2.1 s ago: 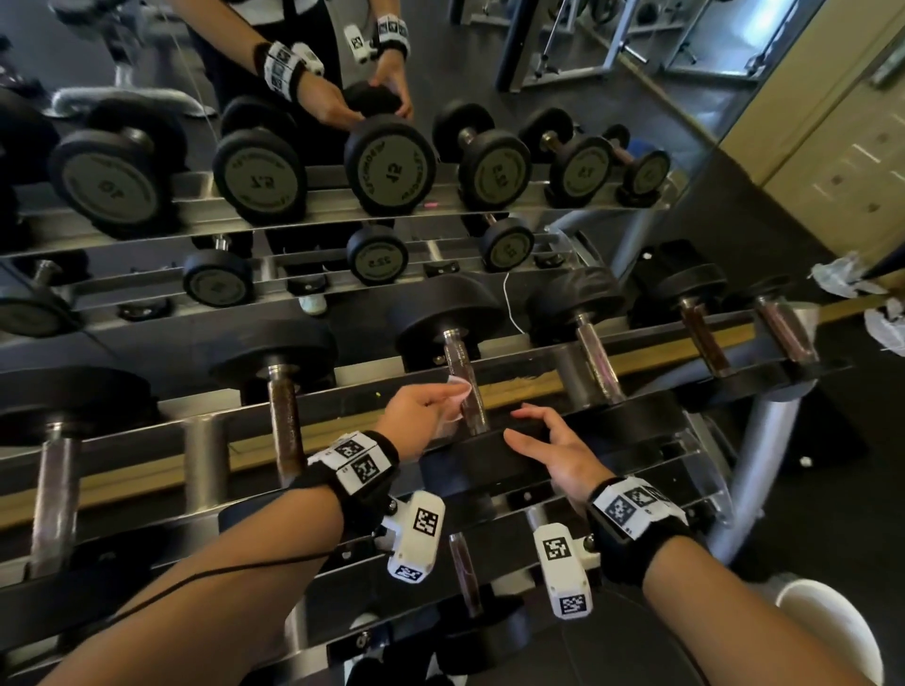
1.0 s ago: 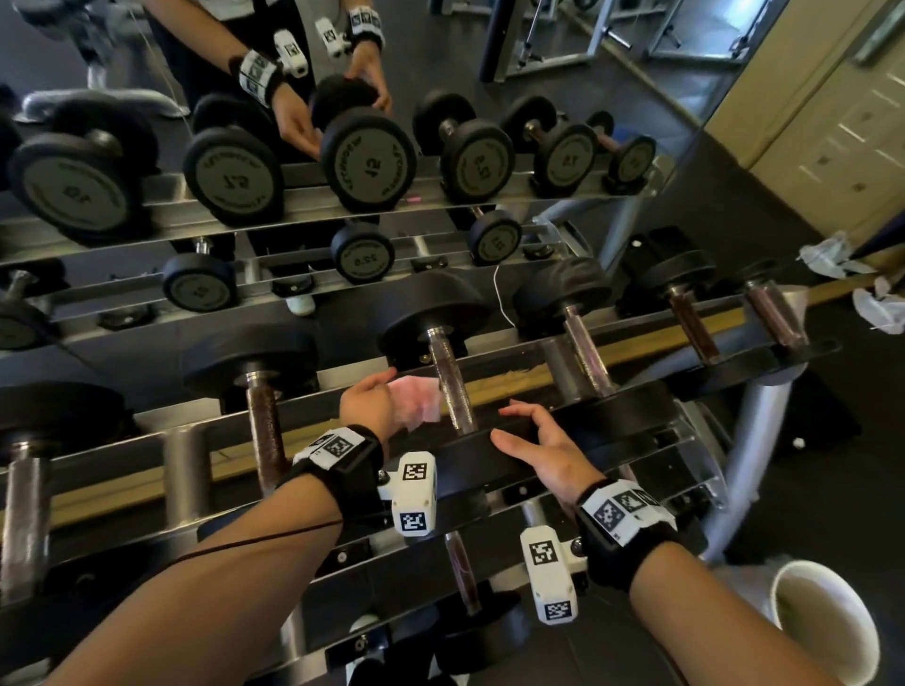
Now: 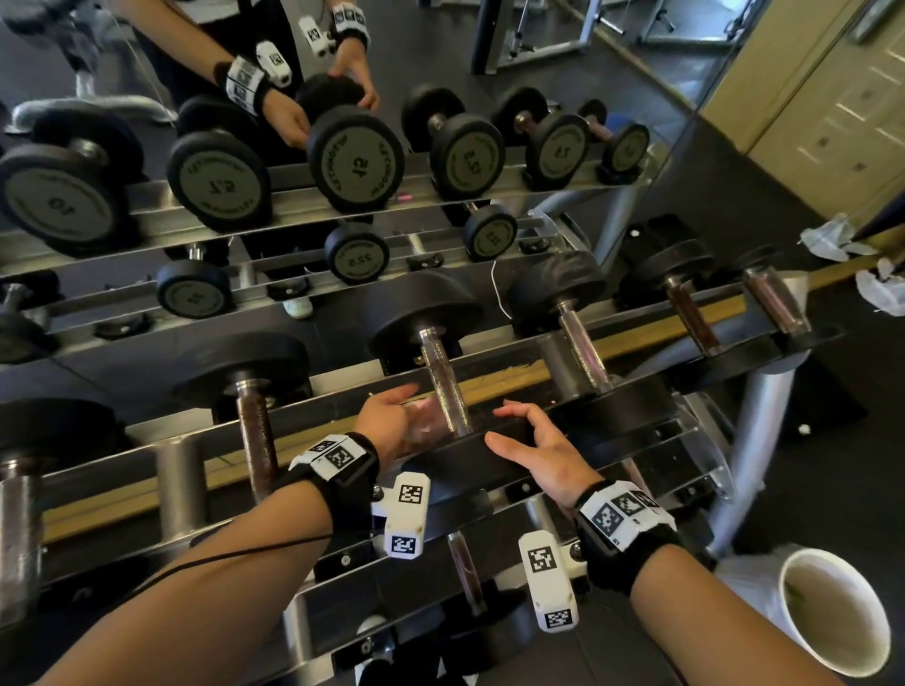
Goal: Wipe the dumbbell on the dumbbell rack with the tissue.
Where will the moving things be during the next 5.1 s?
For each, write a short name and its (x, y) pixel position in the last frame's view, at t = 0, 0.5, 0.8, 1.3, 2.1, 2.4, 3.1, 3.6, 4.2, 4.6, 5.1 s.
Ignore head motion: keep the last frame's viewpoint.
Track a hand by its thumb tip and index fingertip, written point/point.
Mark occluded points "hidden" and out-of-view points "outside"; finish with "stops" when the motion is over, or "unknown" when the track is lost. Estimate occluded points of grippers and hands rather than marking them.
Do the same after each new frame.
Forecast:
pink tissue: (423, 419) (418, 414) (437, 411) (425, 387) (419, 385) (420, 371) (411, 414) (419, 501) (437, 599) (438, 564) (459, 563)
left hand: (423, 412)/(419, 390) (407, 409)/(398, 388) (431, 400)/(429, 386) (433, 382)/(418, 369) (410, 378)/(420, 363) (412, 367)/(410, 356) (390, 409)/(394, 383) (391, 495)/(409, 472) (425, 593)/(431, 589) (432, 563)/(440, 554) (455, 567)/(466, 559)
right hand: (492, 441)/(495, 411) (492, 441)/(495, 411) (492, 441)/(495, 412) (491, 441)/(495, 410) (491, 442)/(495, 411) (490, 440)/(495, 413) (487, 435)/(499, 411) (517, 497)/(519, 445) (533, 597)/(524, 585) (505, 607)/(504, 604) (496, 599)/(503, 614)

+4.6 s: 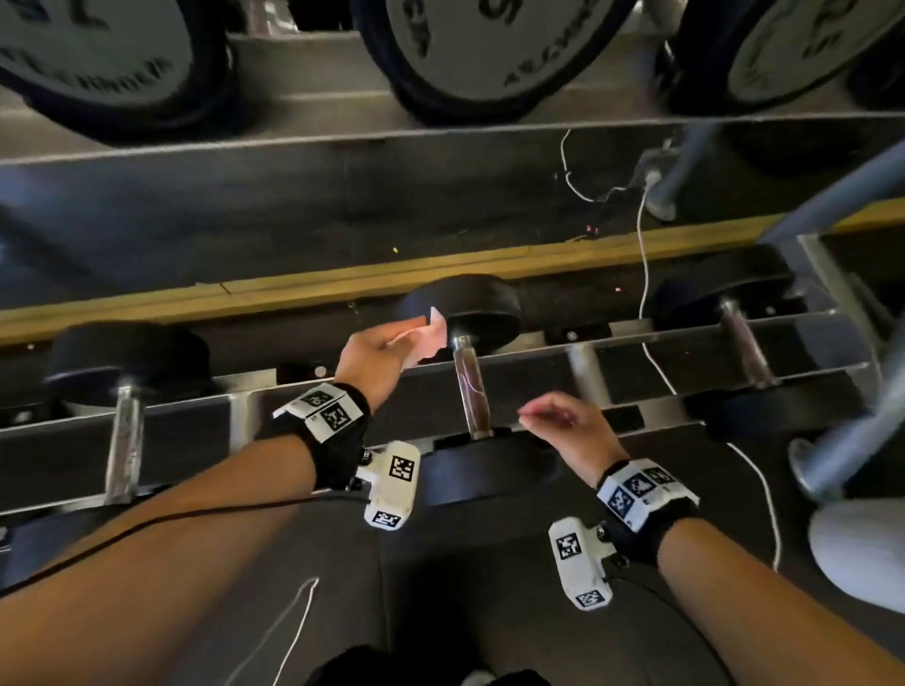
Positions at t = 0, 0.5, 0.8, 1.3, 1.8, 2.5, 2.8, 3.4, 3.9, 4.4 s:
pink tissue: (427, 338) (461, 361) (463, 373) (450, 362) (479, 418) (438, 375) (456, 379) (423, 372) (450, 420) (447, 415)
left hand: (417, 336)/(432, 324) (454, 366)/(472, 358) (462, 395)/(478, 391) (453, 352)/(468, 362) (466, 415)/(484, 428) (436, 381)/(453, 356) (452, 410)/(477, 393) (413, 375)/(430, 349) (448, 422)/(466, 409) (453, 418)/(474, 420)
right hand: (520, 424)/(519, 418) (507, 413)/(515, 433) (509, 412)/(518, 433) (514, 407)/(519, 438) (517, 404)/(516, 427) (517, 404)/(516, 430) (519, 406)/(516, 432) (515, 406)/(509, 430) stops

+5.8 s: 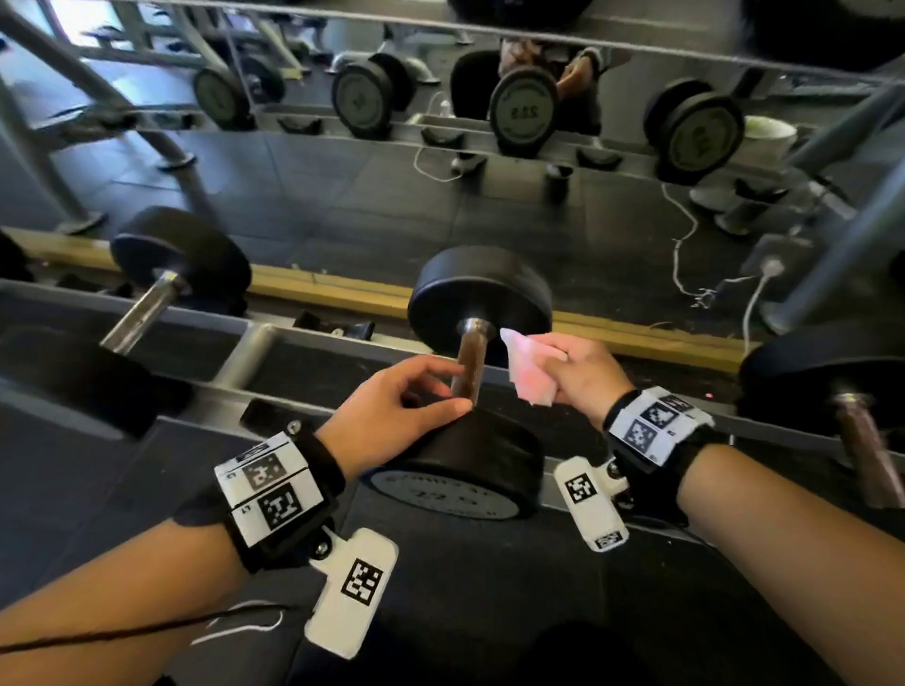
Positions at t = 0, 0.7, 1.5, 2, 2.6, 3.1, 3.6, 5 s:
pink tissue: (530, 368) (496, 396) (516, 349) (513, 403) (503, 378) (511, 381) (510, 374) (506, 403)
left hand: (465, 405)/(470, 368) (457, 429)/(476, 396) (461, 421)/(479, 405) stops
right hand: (524, 351)/(511, 350) (489, 400)/(473, 409) (514, 349)/(498, 337) (528, 386)/(503, 380) (504, 372)/(503, 357) (507, 374)/(488, 348) (519, 375)/(490, 356) (506, 414)/(474, 392)

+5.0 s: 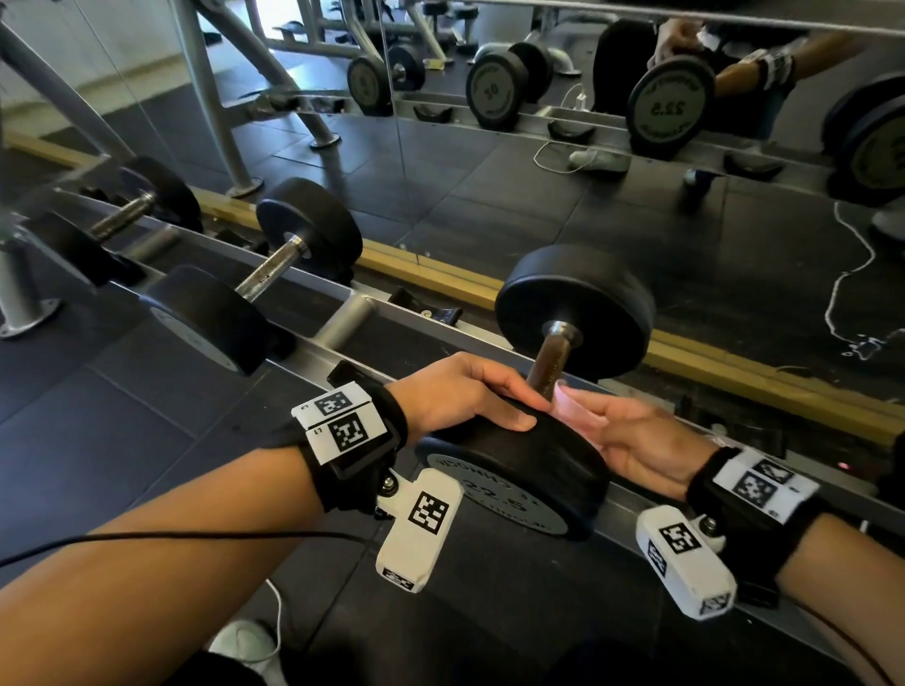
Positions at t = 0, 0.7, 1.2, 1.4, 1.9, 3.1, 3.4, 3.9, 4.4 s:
pink tissue: (577, 414) (579, 419) (571, 391) (575, 410) (563, 395) (574, 384) (579, 386) (588, 388) (503, 356)
left hand: (523, 420)/(550, 407) (523, 420)/(549, 408) (522, 421)/(550, 409) (525, 420)/(551, 408) (524, 420)/(548, 410) (523, 417)/(548, 403) (525, 417)/(550, 408) (510, 360)/(519, 333) (478, 341)/(495, 340)
right hand: (575, 426)/(545, 396) (590, 449)/(551, 402) (566, 390)/(542, 376) (584, 427)/(548, 397) (551, 386)/(533, 409) (563, 379)/(549, 371) (576, 445)/(541, 435) (611, 370)/(593, 355) (541, 355)/(548, 341)

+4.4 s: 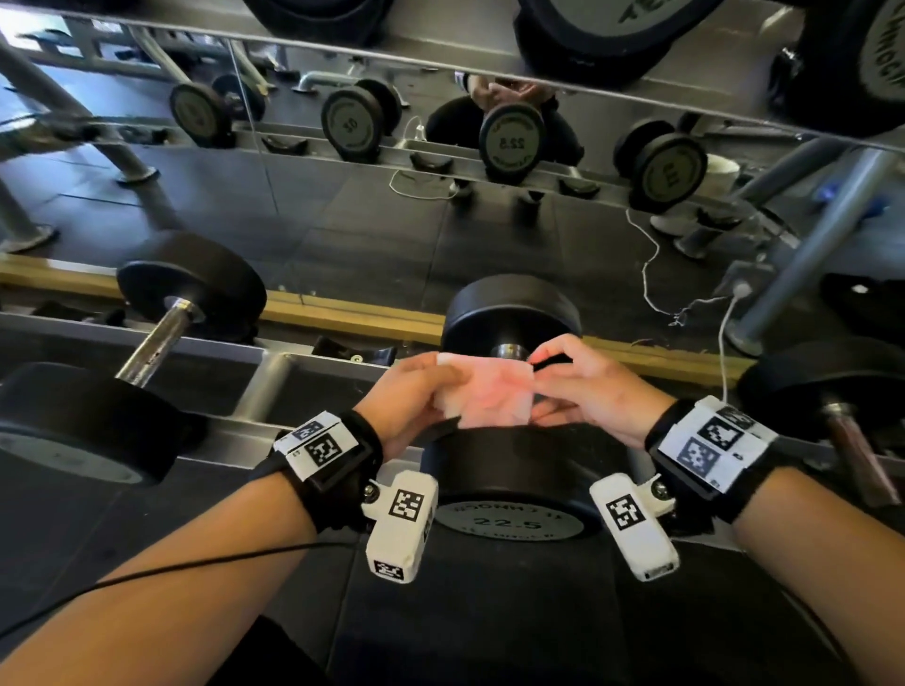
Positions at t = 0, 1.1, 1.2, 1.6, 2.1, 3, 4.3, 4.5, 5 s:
pink tissue: (488, 389) (475, 398) (474, 408) (478, 409) (477, 395) (469, 417) (543, 344) (671, 325) (871, 410)
left hand: (463, 380)/(470, 375) (479, 390)/(505, 380) (474, 403)/(503, 391) (471, 412)/(503, 400) (470, 394)/(496, 375) (460, 422)/(485, 400) (524, 338)/(555, 310) (658, 311)/(688, 294) (884, 406)/(882, 404)
right hand: (527, 381)/(525, 367) (536, 451)/(515, 423) (537, 450)/(517, 420) (535, 447)/(517, 419) (536, 447)/(515, 421) (538, 448)/(515, 423) (641, 420)/(622, 401) (812, 436)/(790, 417) outside

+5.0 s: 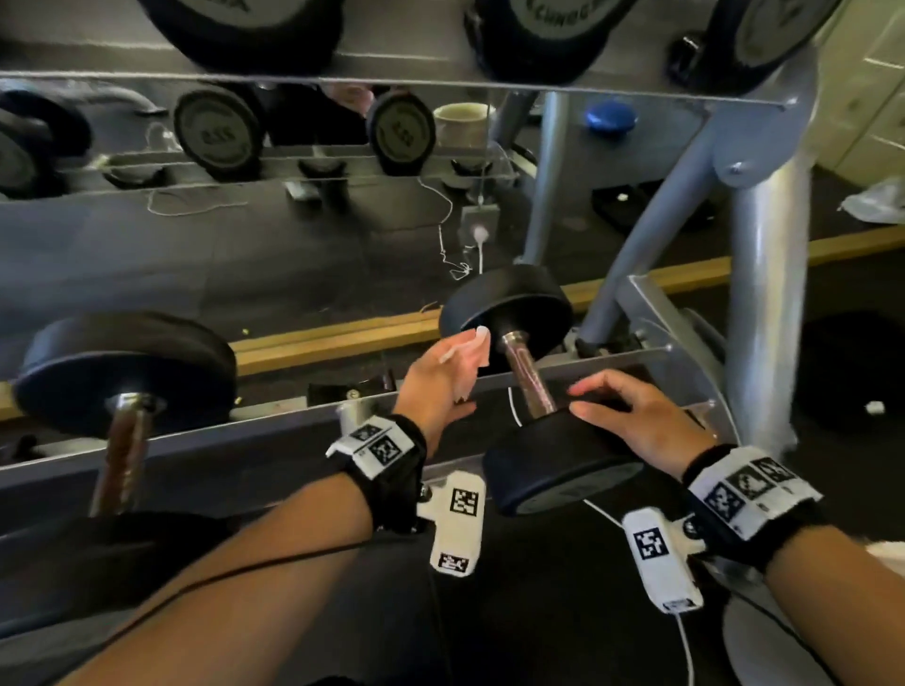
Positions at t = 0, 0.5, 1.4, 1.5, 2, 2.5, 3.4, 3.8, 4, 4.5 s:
pink tissue: (474, 348) (492, 352) (519, 357) (524, 365) (513, 341) (526, 353) (543, 388) (542, 386) stops
right hand: (568, 409)/(569, 398) (574, 406)/(579, 412) (575, 402)/(579, 408) (573, 405)/(578, 407) (587, 400)/(613, 389) (584, 398)/(616, 387) (585, 400)/(611, 390) (584, 401)/(610, 392) stops

